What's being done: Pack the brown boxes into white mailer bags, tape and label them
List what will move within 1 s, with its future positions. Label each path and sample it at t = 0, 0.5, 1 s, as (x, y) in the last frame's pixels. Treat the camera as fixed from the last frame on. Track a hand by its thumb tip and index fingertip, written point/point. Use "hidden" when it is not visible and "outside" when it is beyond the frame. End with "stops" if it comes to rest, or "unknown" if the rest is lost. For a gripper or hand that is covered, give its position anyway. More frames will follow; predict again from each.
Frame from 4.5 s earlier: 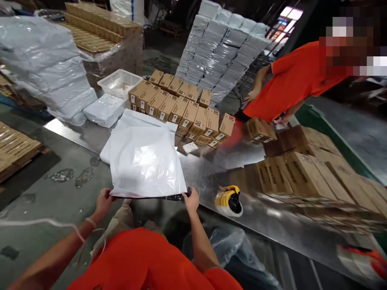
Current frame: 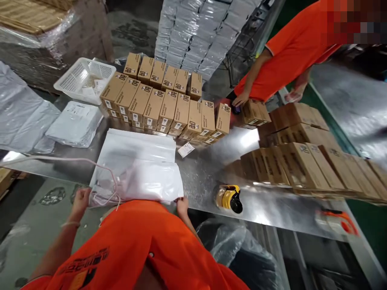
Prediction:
right hand: (179, 191)/(179, 198) (176, 161)/(176, 164) (169, 154)/(167, 153)

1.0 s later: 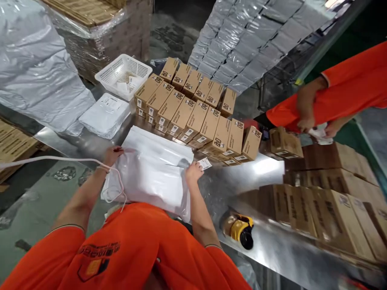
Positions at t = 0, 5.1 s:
filled white mailer bag: (148, 182) (235, 202)
left hand: (124, 152)/(124, 152) (233, 201)/(231, 185)
right hand: (186, 164)/(185, 163) (278, 230)/(251, 215)

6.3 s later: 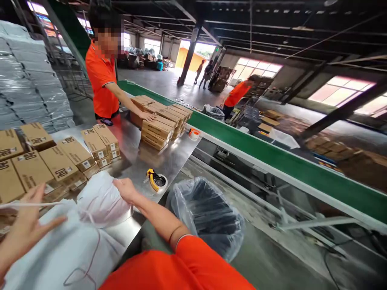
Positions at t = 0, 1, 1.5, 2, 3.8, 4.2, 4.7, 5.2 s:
filled white mailer bag: (104, 199) (107, 207) (104, 209) (105, 205) (104, 210) (89, 216) stops
yellow tape dispenser: (157, 180) (157, 180) (157, 180) (157, 180) (128, 188) stops
left hand: (73, 216)/(69, 186) (108, 202)/(98, 190) (108, 198)/(105, 211) (108, 195)/(110, 188) (109, 174)/(113, 171) (114, 176)/(113, 187) unknown
right hand: (112, 181)/(120, 189) (113, 192)/(121, 202) (110, 202)/(116, 199) (108, 194)/(115, 188) (134, 189)/(137, 192) (138, 192)/(138, 192) (135, 192)/(139, 194) (133, 187)/(139, 190)

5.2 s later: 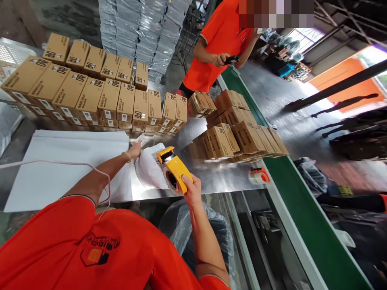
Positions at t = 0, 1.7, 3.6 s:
filled white mailer bag: (151, 167) (162, 173) (174, 186)
yellow tape dispenser: (175, 170) hidden (191, 199)
left hand: (153, 150)/(150, 143) (147, 164)/(163, 145) (158, 182)/(179, 166)

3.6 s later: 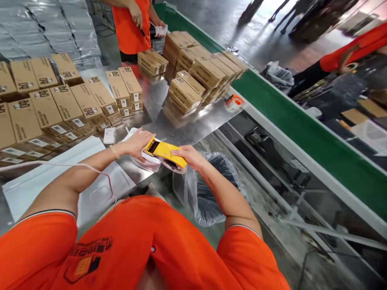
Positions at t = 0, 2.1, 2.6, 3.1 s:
yellow tape dispenser: (166, 155) (180, 176) (173, 151) (176, 157)
left hand: (144, 159)/(155, 136) (129, 158)/(127, 151) unknown
right hand: (169, 153)/(172, 158) (172, 169)/(179, 169) (171, 155)/(172, 158) (178, 160)/(181, 166)

